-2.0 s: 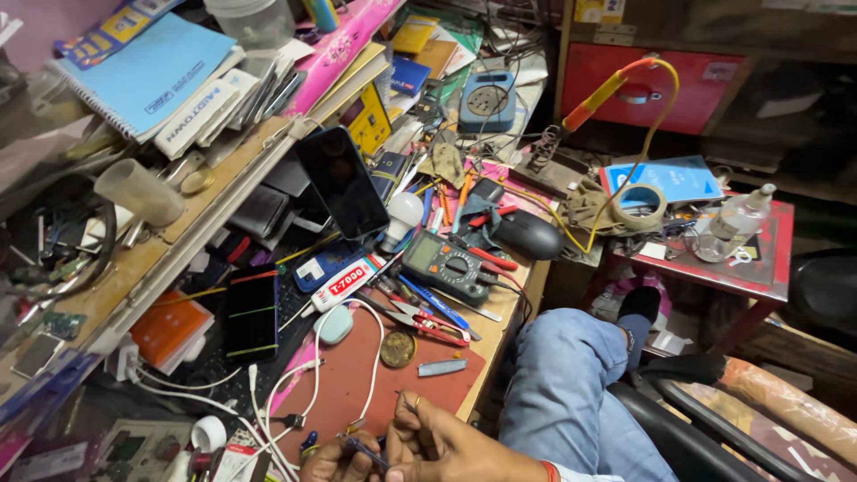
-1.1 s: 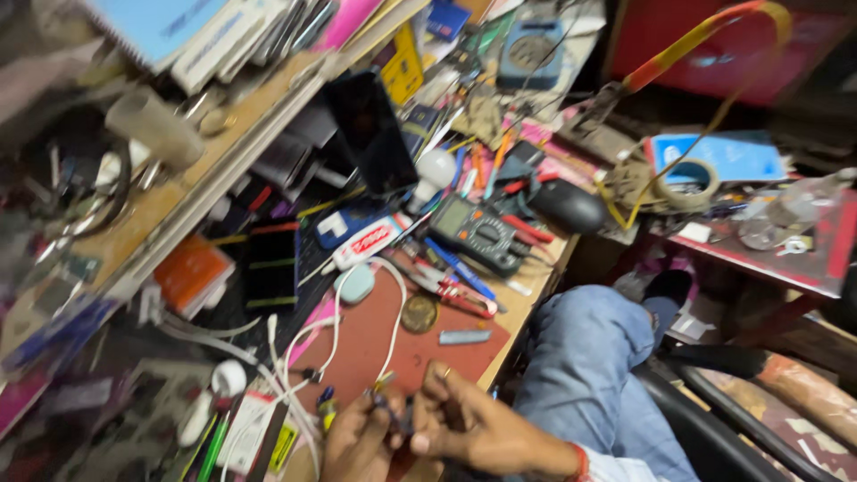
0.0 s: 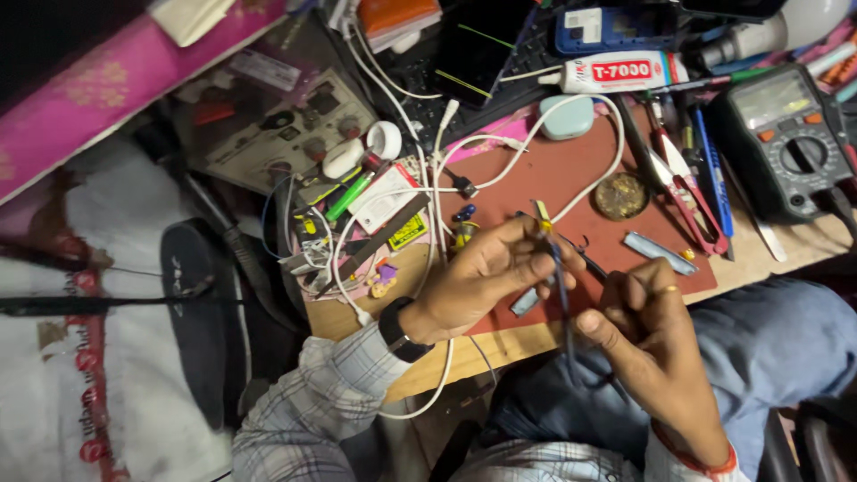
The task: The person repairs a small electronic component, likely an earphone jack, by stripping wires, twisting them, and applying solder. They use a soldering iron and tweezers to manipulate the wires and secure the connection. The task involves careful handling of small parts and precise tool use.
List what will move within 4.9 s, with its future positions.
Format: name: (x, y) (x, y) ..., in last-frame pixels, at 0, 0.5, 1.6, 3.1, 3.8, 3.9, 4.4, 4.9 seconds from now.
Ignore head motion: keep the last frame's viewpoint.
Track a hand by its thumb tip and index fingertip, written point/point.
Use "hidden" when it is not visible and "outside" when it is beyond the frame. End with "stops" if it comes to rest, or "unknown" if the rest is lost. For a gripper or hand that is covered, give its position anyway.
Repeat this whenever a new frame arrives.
dark blue neckband earphones: (566, 341) (560, 360) (549, 365) (585, 281) stops
thin dark earphone wire: (482, 356) (492, 376) (483, 372) hidden hidden hidden hidden hidden
left hand: (546, 265)/(559, 252) (573, 299)/(565, 271) (537, 269)/(525, 258) (527, 325)/(534, 309) (499, 331)/(506, 327) (501, 330)/(508, 326) (483, 324)/(463, 323) (474, 323)/(464, 316)
right hand: (580, 309)/(631, 309) (608, 298)/(589, 314) (646, 311)/(657, 307) (550, 328)/(555, 317) (541, 347)/(547, 343) (541, 346)/(546, 342) (524, 360)/(530, 357) (537, 373)/(533, 364)

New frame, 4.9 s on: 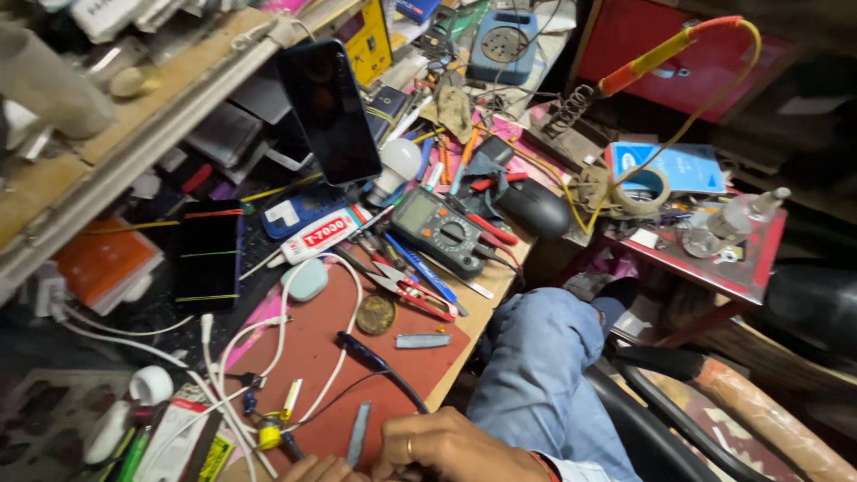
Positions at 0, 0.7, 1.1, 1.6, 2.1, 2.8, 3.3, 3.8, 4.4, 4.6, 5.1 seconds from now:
dark blue neckband earphones: (399, 383) (399, 383) (399, 383) (399, 383) (399, 383) (399, 383) (399, 383) (399, 383) (424, 458) (426, 460) (453, 460)
thin dark earphone wire: hidden hidden (392, 415) (392, 418) (385, 451) (410, 404) (401, 418) (394, 423) outside outside outside
left hand: (357, 471)/(347, 470) (378, 445)/(371, 429) (374, 430)/(364, 418) (381, 431)/(370, 420) (373, 454)/(364, 453) (375, 440)/(359, 443) (391, 434)/(380, 417) (373, 430)/(364, 423) (302, 425)/(266, 427) (311, 422)/(276, 411) (366, 423)/(351, 380)
right hand: outside/(391, 479) (405, 422)/(405, 417) (411, 411)/(411, 400) (407, 415)/(408, 408) (403, 445)/(406, 442) (424, 400)/(427, 391) (412, 420)/(415, 406) (409, 422)/(409, 410) (437, 379)/(448, 377) (414, 400)/(416, 385) (400, 421)/(407, 411)

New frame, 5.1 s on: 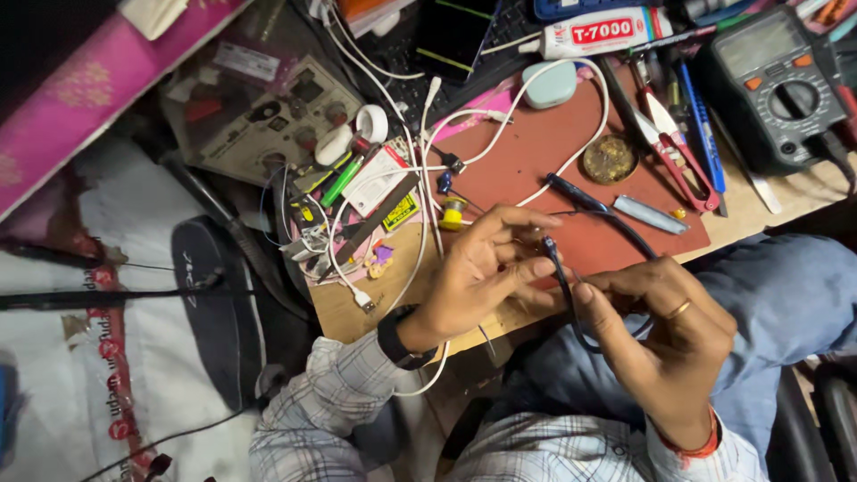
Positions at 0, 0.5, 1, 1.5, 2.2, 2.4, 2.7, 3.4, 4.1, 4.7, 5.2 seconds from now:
dark blue neckband earphones: (603, 348) (648, 252) (653, 256) (654, 255) (663, 264) (663, 265) (668, 270) stops
thin dark earphone wire: (489, 343) (576, 299) (577, 303) (579, 302) (580, 300) (579, 303) (585, 310) (582, 299) (580, 307) (578, 310) (575, 313)
left hand: (544, 267)/(549, 220) (556, 301)/(565, 259) (557, 305)/(567, 266) (559, 305)/(570, 271) (562, 309)/(569, 277) (561, 312)/(562, 277) (565, 317)/(560, 282) (561, 310)/(554, 273) (551, 311)/(553, 279) (543, 305)/(547, 274) (543, 312)/(543, 288)
right hand: (587, 287)/(602, 282) (589, 303)/(604, 294) (587, 308)/(601, 293) (597, 302)/(610, 295) (593, 301)/(606, 292) (588, 305)/(603, 292) (599, 314)/(608, 299) (591, 298)/(603, 283) (591, 309)/(605, 293) (587, 304)/(601, 298) (580, 318)/(591, 297)

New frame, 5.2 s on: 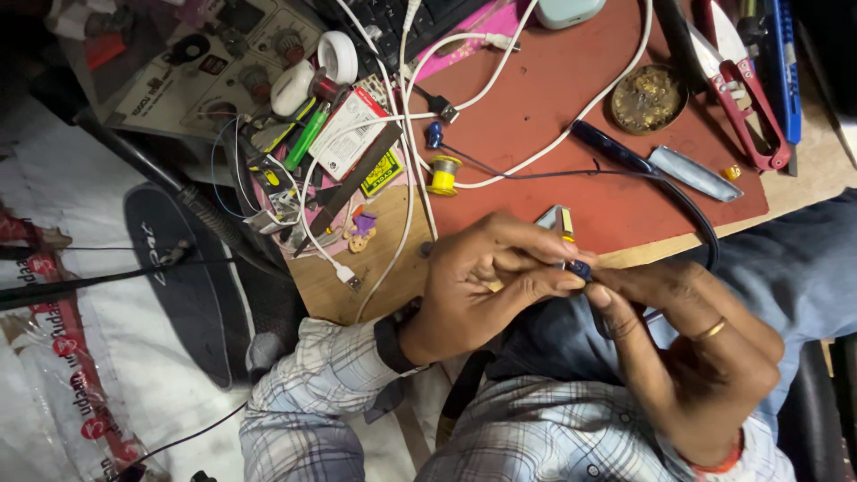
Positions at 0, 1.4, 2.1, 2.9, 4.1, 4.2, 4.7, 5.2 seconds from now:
thin dark earphone wire: (592, 283) (591, 288) (594, 284) (584, 279) (582, 278) (582, 277) (607, 299) (601, 290)
left hand: (553, 277)/(554, 249) (549, 285)/(546, 254) (552, 281)/(544, 246) (541, 271)/(524, 236) (554, 274)/(511, 200) (553, 275)/(525, 212) (546, 262)/(546, 242) (547, 256)/(548, 232)
right hand: (597, 287)/(613, 265) (597, 290)/(626, 282) (595, 286)/(620, 275) (591, 284)/(613, 267) (569, 284)/(604, 268) (571, 283)/(606, 269) (579, 289)/(610, 269) (585, 289)/(609, 260)

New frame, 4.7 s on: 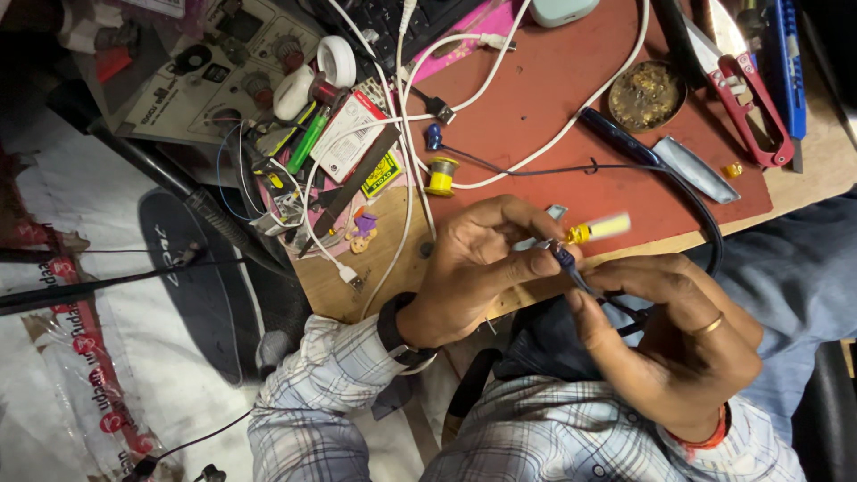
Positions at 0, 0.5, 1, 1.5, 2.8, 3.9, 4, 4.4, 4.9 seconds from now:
dark blue neckband earphones: (714, 244) (725, 245) (729, 241) (738, 247) (736, 234) (739, 245) (740, 243) (670, 322) (699, 292)
thin dark earphone wire: (609, 300) (603, 291) (621, 289) (597, 272) hidden hidden hidden (606, 306) (610, 286)
left hand: (549, 262)/(549, 242) (549, 257)/(551, 232) (558, 261)/(558, 241) (566, 271)/(574, 257) (569, 305)/(581, 278) (576, 305)/(590, 288) (574, 305)/(585, 291) (557, 263)/(567, 249) (578, 251)/(593, 224)
right hand: (580, 290)/(612, 270) (587, 290)/(610, 261) (583, 272)/(617, 243) (588, 269)/(616, 249) (608, 319)/(607, 289) (593, 325)/(594, 303) (591, 324)/(592, 304) (719, 239)/(727, 230) outside

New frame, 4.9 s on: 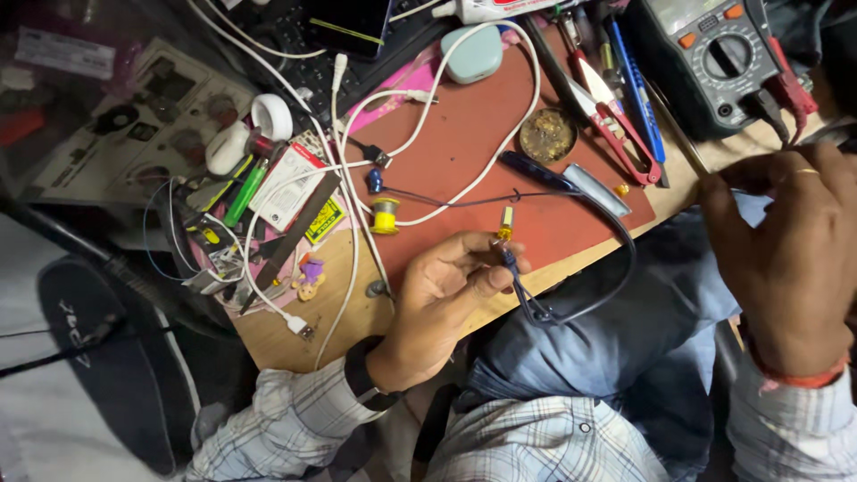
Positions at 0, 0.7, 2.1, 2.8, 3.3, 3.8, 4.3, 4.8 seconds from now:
dark blue neckband earphones: (605, 297) (598, 299) (626, 266) stops
metal tweezers: (686, 147) (619, 259) (618, 344) (617, 350) (614, 355) stops
left hand: (505, 275)/(513, 250) (505, 264)/(520, 236) (507, 280)/(517, 255) (510, 280)/(518, 259) (510, 284)/(515, 270) (508, 279)/(517, 257) (508, 273)/(516, 247) (506, 278)/(515, 256)
right hand: (719, 194)/(739, 193) (615, 266)/(630, 248) (577, 306)/(589, 294) (567, 298)/(578, 294) (570, 301)/(569, 292) (563, 303)/(572, 292) (563, 302)/(570, 289) (561, 299)/(565, 287)

